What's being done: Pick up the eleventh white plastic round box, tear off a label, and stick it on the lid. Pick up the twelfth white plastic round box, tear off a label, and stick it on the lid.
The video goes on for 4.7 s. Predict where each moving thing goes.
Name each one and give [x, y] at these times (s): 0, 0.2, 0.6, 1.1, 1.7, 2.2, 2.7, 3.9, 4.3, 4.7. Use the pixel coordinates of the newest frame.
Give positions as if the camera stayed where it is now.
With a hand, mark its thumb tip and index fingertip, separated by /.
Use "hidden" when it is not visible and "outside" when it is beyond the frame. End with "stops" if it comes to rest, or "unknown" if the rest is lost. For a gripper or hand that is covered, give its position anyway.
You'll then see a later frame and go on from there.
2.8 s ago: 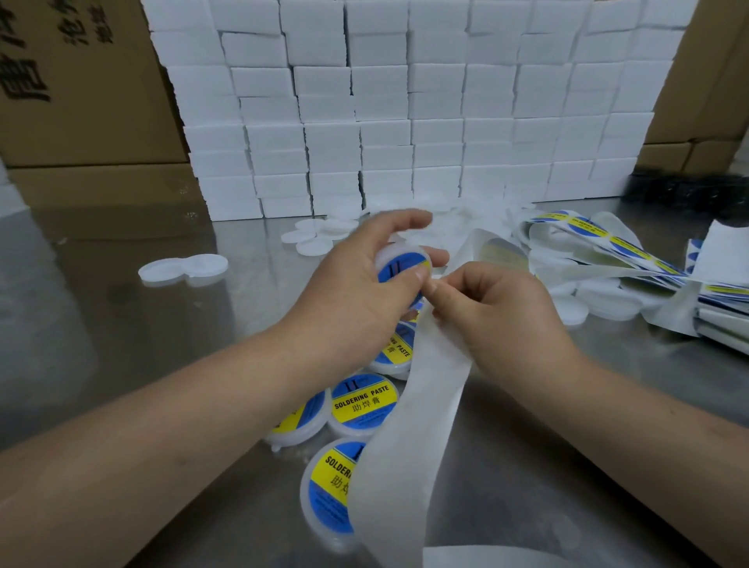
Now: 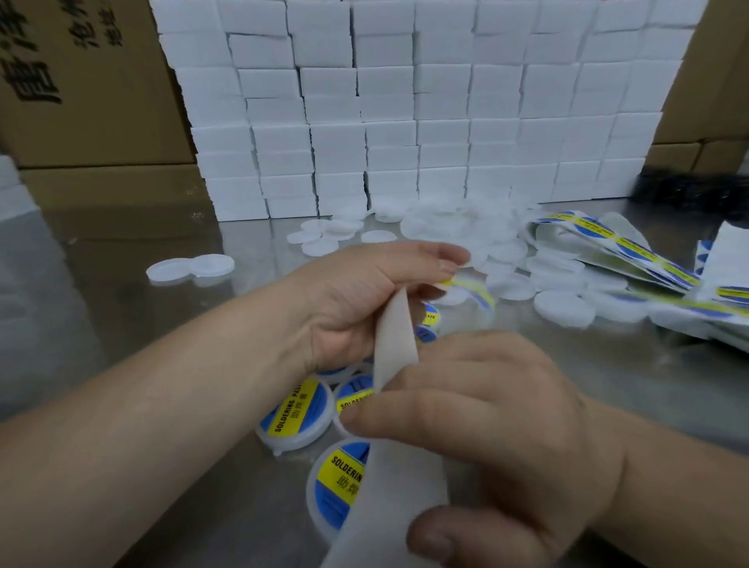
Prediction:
white round plastic box: hidden hidden hidden hidden [322, 244] [325, 246] [374, 219] [384, 252] [391, 263] [372, 252]
long label backing strip: [398, 398] [415, 372] [396, 371] [403, 367] [427, 362] [426, 357] [424, 370] [441, 380] [444, 381] [462, 381]
round blue and yellow label: hidden hidden [447, 248] [449, 266] [465, 261] [456, 252] [446, 250] [442, 250] [434, 258] [390, 238]
left hand: [465, 275]/[481, 261] [417, 214]/[410, 218] [436, 241]/[444, 233] [438, 276]/[434, 278] [307, 220]/[323, 215] [339, 256]/[330, 255] [363, 188]/[372, 191] [445, 261]/[436, 250] [445, 274]/[441, 255] [367, 214]/[370, 233]

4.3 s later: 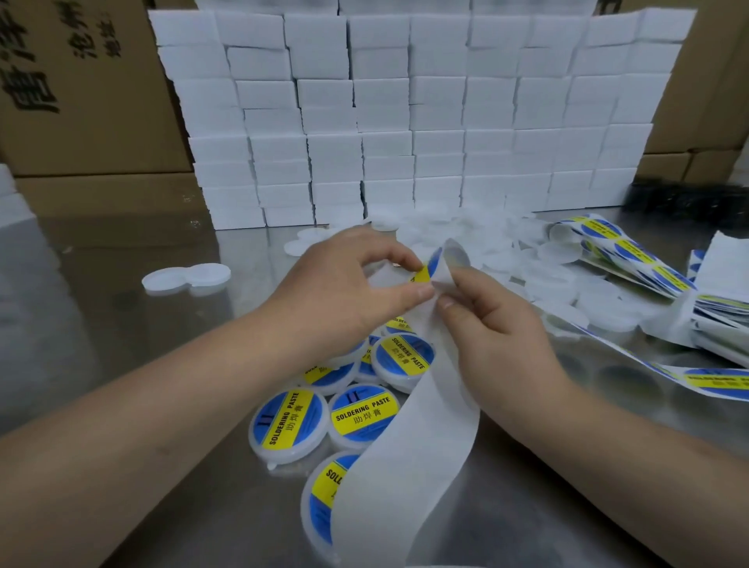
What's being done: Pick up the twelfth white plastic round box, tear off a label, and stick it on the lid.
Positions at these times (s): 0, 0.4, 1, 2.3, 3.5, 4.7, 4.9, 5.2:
white round plastic box: [386, 274] [368, 263] [341, 247] [353, 255] [402, 279] [419, 302] [420, 307] [421, 313]
long label backing strip: [439, 392] [457, 392] [462, 394] [434, 398] [437, 402] [435, 401] [430, 404] [428, 405]
round blue and yellow label: [428, 269] [385, 248] [399, 251] [422, 269] [410, 282] [420, 300] [421, 304] [422, 310]
left hand: [439, 286]/[435, 266] [363, 225]/[365, 243] [376, 229]/[381, 240] [350, 220]/[374, 203] [424, 262]/[441, 235] [429, 240]/[449, 267] [427, 244]/[448, 271] [426, 242]/[439, 282]
right hand: [437, 296]/[400, 288] [433, 287]/[417, 284] [470, 293]/[413, 229] [439, 275]/[422, 291] [424, 277]/[409, 305] [444, 277]/[446, 303] [436, 285]/[444, 314] [435, 285]/[448, 317]

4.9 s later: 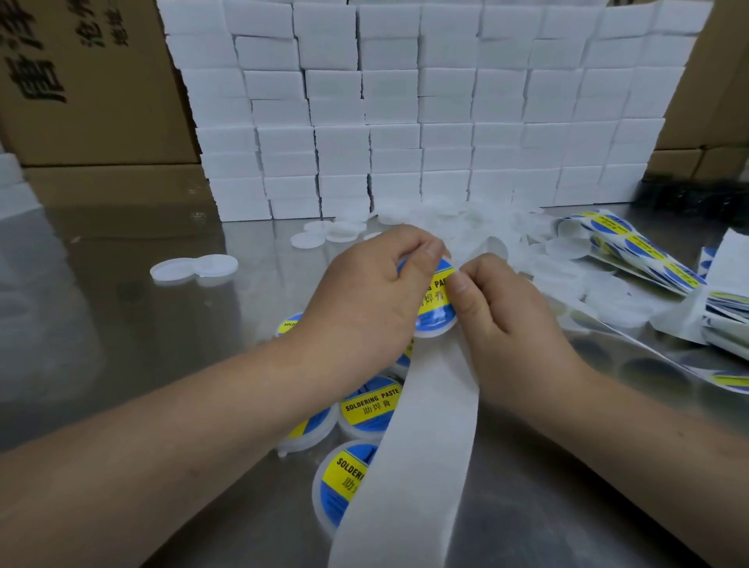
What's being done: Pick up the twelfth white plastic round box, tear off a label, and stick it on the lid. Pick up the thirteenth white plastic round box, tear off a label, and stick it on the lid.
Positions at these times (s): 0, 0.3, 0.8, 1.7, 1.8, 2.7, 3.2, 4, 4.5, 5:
white round plastic box: [431, 299] [431, 304] [390, 329] [371, 320] stops
long label backing strip: [440, 396] [438, 396] [421, 371] [357, 344] [345, 344] [350, 466] [355, 498] [412, 331] [459, 328] [459, 349]
round blue and yellow label: [432, 296] [432, 302] [391, 326] [371, 317] stops
round blue and yellow label: hidden hidden hidden hidden hidden hidden [472, 274] [474, 263] [477, 267] [463, 261]
left hand: [440, 235]/[461, 262] [438, 234]/[450, 274] [381, 281]/[392, 293] [405, 245]/[399, 241] [391, 245]/[392, 240] [411, 310]/[437, 326] [452, 356]/[448, 388] [378, 224]/[392, 225] [429, 233]/[415, 236] [396, 201]/[395, 204]
right hand: [448, 277]/[455, 306] [447, 277]/[459, 310] [450, 287]/[444, 267] [477, 282]/[460, 321] [489, 257]/[478, 313] [477, 248]/[475, 279] [473, 230]/[440, 293] [461, 274]/[452, 265] [483, 295]/[457, 292] [463, 290]/[449, 262]

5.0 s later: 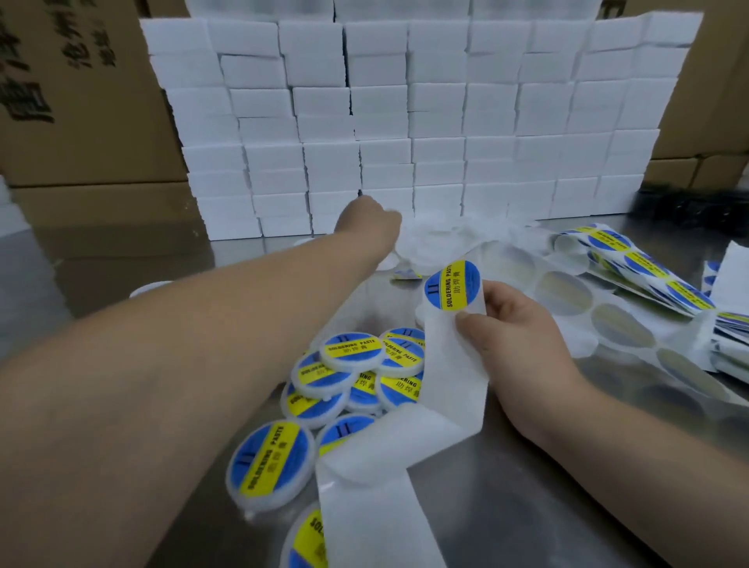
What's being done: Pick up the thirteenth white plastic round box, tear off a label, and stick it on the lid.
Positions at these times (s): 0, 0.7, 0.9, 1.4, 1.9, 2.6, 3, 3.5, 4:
white round plastic box: [387, 256] [386, 292] [385, 309] [377, 307] [374, 303] [369, 297] [365, 288] [360, 278] [391, 294]
long label backing strip: [451, 381] [428, 392] [429, 393] [429, 394] [432, 393] [432, 394] [433, 392] [431, 402] [431, 408]
round blue and yellow label: [453, 286] [429, 285] [427, 290] [422, 299] [382, 269] [423, 297] [430, 294] [407, 304] [401, 300]
left hand: [385, 219]/[383, 223] [390, 296]/[430, 304] [424, 314]/[434, 295] [427, 310]/[411, 313] [369, 249]/[359, 278] [416, 308]/[383, 281] [339, 248]/[355, 266] [366, 269]/[377, 257] [372, 263]/[401, 245]
right hand: [454, 316]/[438, 288] [440, 315]/[412, 316] [438, 318]/[407, 320] [431, 321]/[407, 329] [462, 312]/[448, 231] [441, 296]/[426, 306] [444, 295]/[428, 303] [425, 318]/[410, 327] [415, 332]/[401, 333]

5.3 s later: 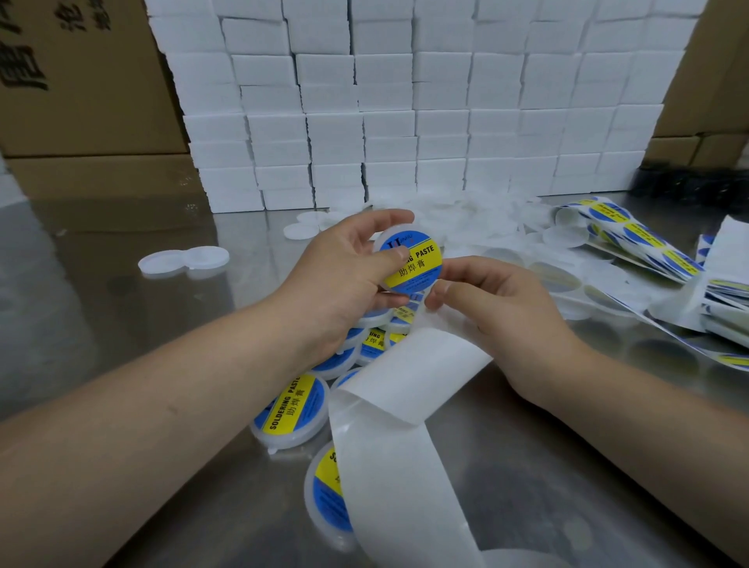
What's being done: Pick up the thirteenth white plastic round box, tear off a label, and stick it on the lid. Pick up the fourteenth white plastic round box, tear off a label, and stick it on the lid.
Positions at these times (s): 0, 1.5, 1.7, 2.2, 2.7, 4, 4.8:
white round plastic box: [405, 258] [431, 269] [437, 281] [364, 306] hidden [348, 294] [348, 294]
white round plastic box: hidden hidden hidden hidden hidden [394, 229] [388, 195]
long label backing strip: [439, 357] [437, 366] [437, 368] [432, 359] [407, 345] [456, 336] [464, 347]
round blue and yellow label: [410, 261] [432, 270] [437, 282] [367, 305] hidden [347, 290] [347, 290]
round blue and yellow label: hidden hidden hidden hidden hidden [501, 254] [475, 247]
left hand: [413, 242]/[422, 214] [425, 264]/[447, 219] [431, 271]/[464, 216] [361, 257]/[395, 268] [427, 251]/[450, 255] [383, 205]/[402, 196] [383, 178]/[387, 179]
right hand: [425, 288]/[414, 287] [439, 273]/[430, 292] [446, 241]/[431, 293] [438, 293]/[431, 286] [425, 295]/[419, 263] [488, 247]/[495, 258] [460, 242]/[450, 268]

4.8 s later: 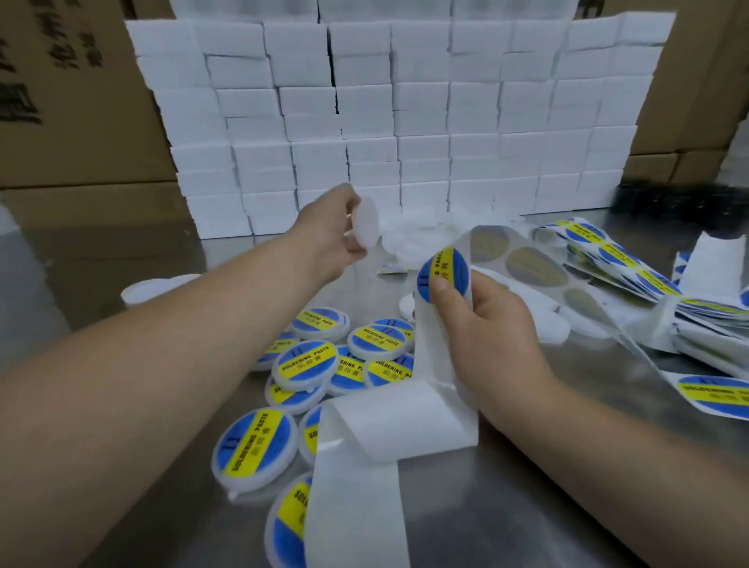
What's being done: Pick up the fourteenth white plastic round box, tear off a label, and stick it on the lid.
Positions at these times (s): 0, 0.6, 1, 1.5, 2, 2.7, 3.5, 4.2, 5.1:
white round plastic box: [365, 223] [373, 280] [378, 293] [375, 302] [320, 252] [340, 271] [362, 280] [372, 287] [388, 286]
long label backing strip: [435, 375] [404, 400] [416, 394] [429, 400] [433, 399] [441, 388] [433, 395] [433, 396] [437, 391]
round blue and yellow label: [444, 275] [407, 299] [410, 279] [389, 264] [371, 250] [408, 285] [377, 291] [377, 293] [392, 291]
left hand: [359, 207]/[364, 208] [396, 268]/[418, 259] [408, 287]/[419, 254] [428, 313]/[425, 304] [356, 232]/[348, 244] [389, 280]/[349, 245] [350, 223]/[388, 226] [393, 269]/[403, 242] [416, 272]/[436, 248]
right hand: [429, 271]/[421, 296] [413, 328]/[397, 323] [397, 288]/[390, 303] [426, 314]/[401, 316] [427, 283]/[437, 257] [421, 268]/[411, 292] [398, 292]/[388, 306] [397, 287]/[380, 299] [408, 287]/[406, 316]

